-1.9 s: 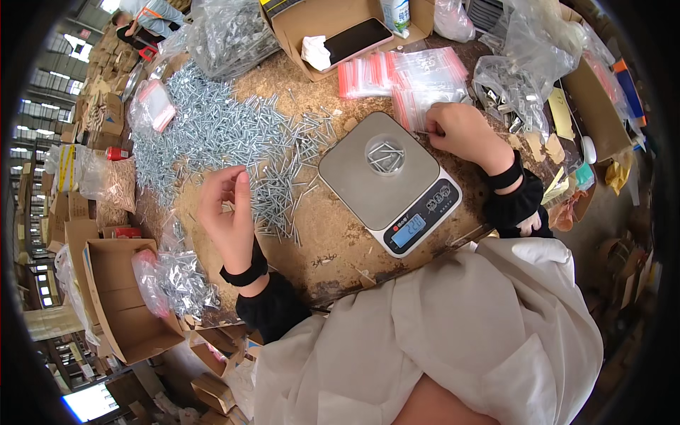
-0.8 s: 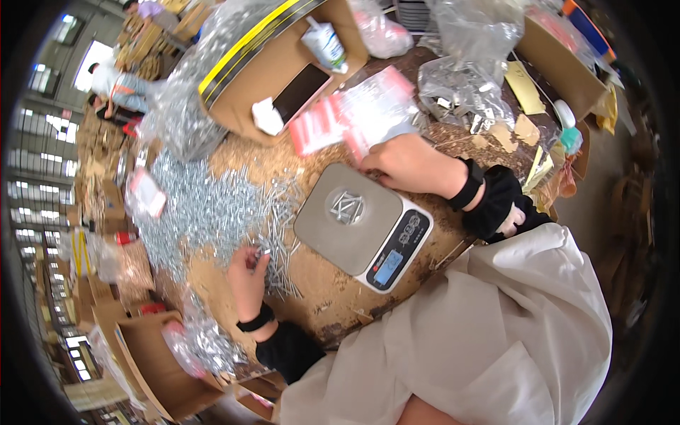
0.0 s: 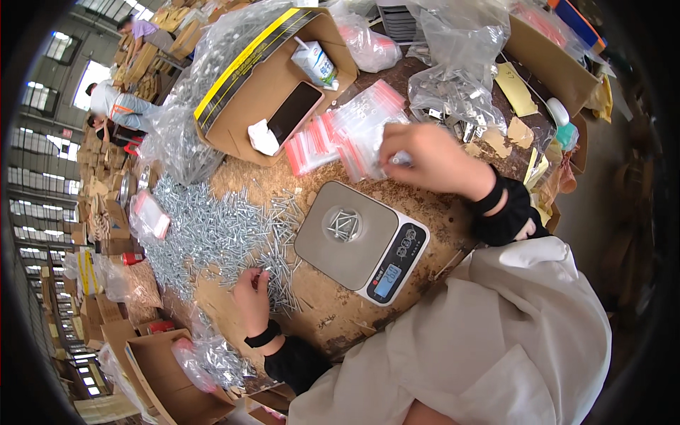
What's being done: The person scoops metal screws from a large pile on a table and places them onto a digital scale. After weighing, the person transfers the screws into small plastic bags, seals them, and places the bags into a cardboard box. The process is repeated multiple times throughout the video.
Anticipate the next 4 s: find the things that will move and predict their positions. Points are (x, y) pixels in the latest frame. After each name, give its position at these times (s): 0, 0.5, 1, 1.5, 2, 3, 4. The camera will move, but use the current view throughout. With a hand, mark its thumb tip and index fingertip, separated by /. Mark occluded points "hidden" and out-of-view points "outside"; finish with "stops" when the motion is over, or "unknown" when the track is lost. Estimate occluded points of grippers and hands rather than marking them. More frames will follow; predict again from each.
small metal bracket: hidden hidden hidden hidden hidden (431, 115) (345, 181)
right hand: (392, 169)/(393, 164) (429, 148)/(427, 143) (434, 150)/(428, 144) (422, 128)/(415, 128) (430, 134)/(422, 132) (441, 144)/(439, 137) (351, 178)/(352, 168)

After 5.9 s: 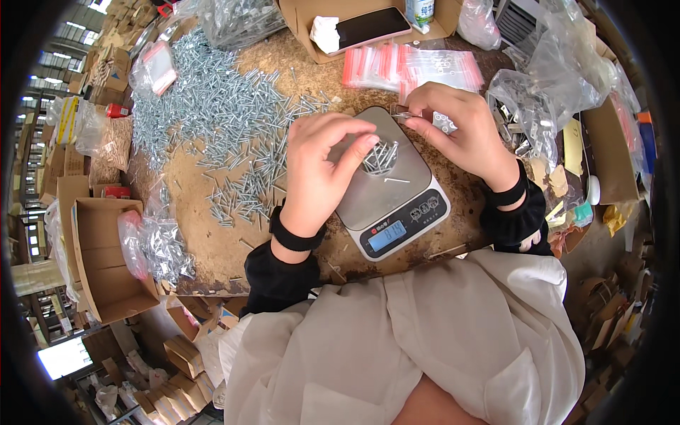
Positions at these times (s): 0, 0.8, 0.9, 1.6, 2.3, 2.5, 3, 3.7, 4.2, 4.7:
small metal bracket: (402, 113) (415, 99) (415, 99) (430, 143) (420, 128) (418, 128) (418, 103) (417, 101) (392, 139) (380, 156)
left hand: (370, 140)/(367, 130) (306, 172)/(302, 161) (301, 180)/(298, 170) (307, 189)/(312, 170) (401, 177)/(395, 167) (400, 177)/(392, 167) (257, 152)/(238, 127) (384, 219)/(397, 206) (374, 179)/(375, 149) (236, 127)/(240, 123)
right hand: (412, 124)/(418, 111) (422, 112)/(431, 102) (423, 111)/(432, 102) (439, 149)/(445, 148) (431, 139)/(439, 127) (431, 139)/(441, 127) (431, 116)/(440, 109) (424, 117)/(433, 110) (405, 146)/(414, 134) (433, 103)/(437, 87)

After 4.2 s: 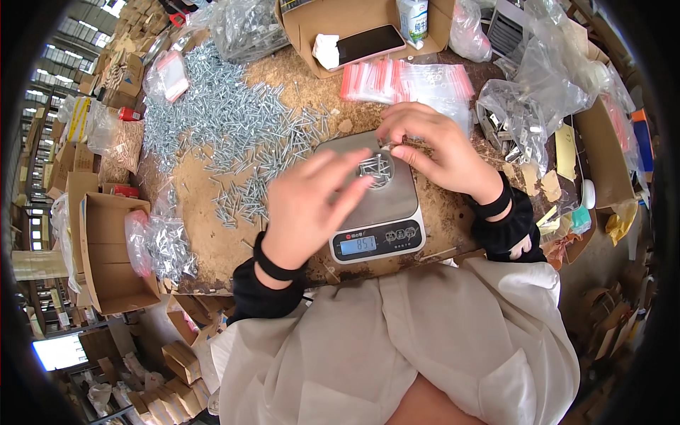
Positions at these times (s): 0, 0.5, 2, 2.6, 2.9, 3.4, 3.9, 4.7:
small metal bracket: (387, 148) (360, 175) stops
small clear zip bag: hidden hidden (337, 186) (334, 200) (332, 200) (343, 185) (354, 232) (346, 239)
left hand: (364, 180)/(365, 152) (243, 131)/(247, 129) (351, 211)/(340, 186) (360, 213)/(345, 195) (357, 203)/(346, 187) (340, 187)/(336, 179) (348, 201)/(335, 202) (345, 217)/(347, 221)
right hand: (394, 151)/(402, 140) (425, 114)/(429, 99) (357, 177)/(306, 141) (353, 187)/(315, 162) (352, 193)/(313, 166) (364, 186)/(320, 152) (353, 204)/(327, 184) (347, 220)/(342, 206)

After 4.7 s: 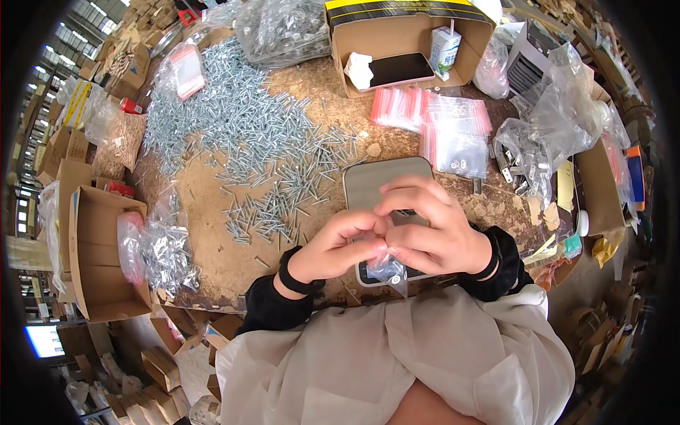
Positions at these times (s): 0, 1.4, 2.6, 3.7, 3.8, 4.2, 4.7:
small clear plastic cup: (403, 189) (403, 189) (403, 189) (419, 232) (413, 232) (416, 227) (400, 209)
first bunch of silver screws: hidden (404, 207) (404, 207) (402, 235) (390, 235) (388, 237) (356, 236)
small clear zip bag: (386, 266) (335, 210) (332, 204) (390, 234) (388, 234) (388, 236) (354, 231)
left hand: (384, 243)/(384, 247) (363, 212)/(356, 181) (347, 191)/(339, 174) (410, 251)/(408, 216) (415, 256)/(415, 214) (416, 255)/(419, 215) (363, 230)/(368, 167)
right hand: (389, 247)/(387, 234) (420, 224)/(396, 159) (417, 222)/(403, 152) (414, 254)/(393, 186) (409, 258)/(391, 189) (412, 251)/(397, 175) (411, 231)/(391, 188)

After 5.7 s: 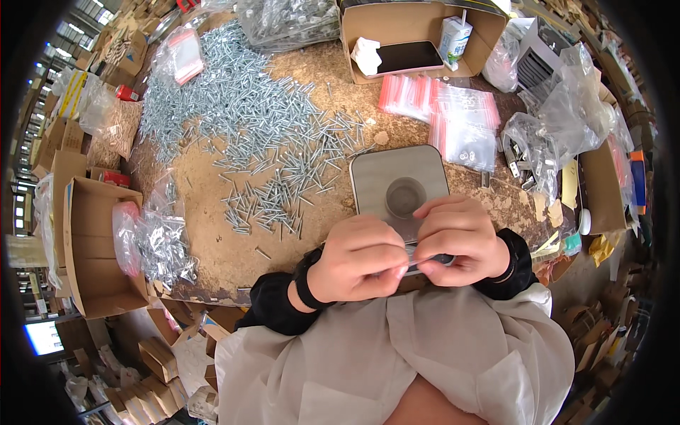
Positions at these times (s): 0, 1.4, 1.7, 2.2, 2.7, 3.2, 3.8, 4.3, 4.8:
second bunch of silver screws: hidden hidden hidden (268, 192) (275, 146) (405, 204) (397, 204) stops
small clear zip bag: (411, 257) (164, 215) (161, 222) (161, 222) (161, 222) hidden hidden hidden hidden
left hand: (401, 262)/(400, 260) (151, 216)/(140, 206) (284, 224)/(270, 174) (295, 195)/(281, 182) (289, 147)/(280, 155) (410, 179)/(403, 174) (248, 134)/(260, 142) (290, 156)/(279, 147) (326, 239)/(326, 228)
right hand: (418, 260)/(424, 254) (443, 224)/(444, 178) (426, 230)/(417, 169) (420, 226)/(409, 167) (413, 223)/(402, 163) (406, 224)/(403, 183) (476, 168)/(473, 140) (470, 160)/(472, 150) (470, 158)/(473, 155)

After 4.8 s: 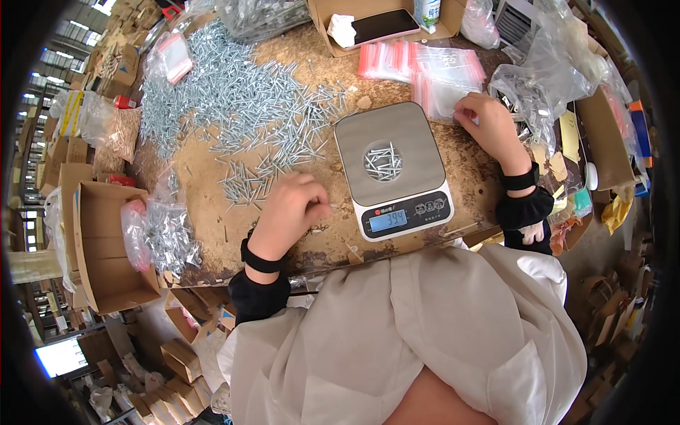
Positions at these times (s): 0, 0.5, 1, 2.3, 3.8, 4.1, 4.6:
small metal bracket: hidden hidden (508, 104) (468, 138) hidden hidden hidden
small clear zip bag: hidden hidden hidden hidden (351, 161) (359, 160) (356, 206)
left hand: (322, 208)/(320, 196) (393, 162)/(383, 157) (319, 125)/(314, 122) (270, 132)/(261, 121) (353, 170)/(344, 152) (346, 169)/(339, 168) (356, 199)/(359, 198)
right hand: (460, 115)/(462, 112) (459, 113)/(460, 111) (510, 119)/(510, 105) (470, 144)/(478, 137) (377, 169)/(381, 158) (382, 163)/(390, 151) (365, 198)/(350, 183)

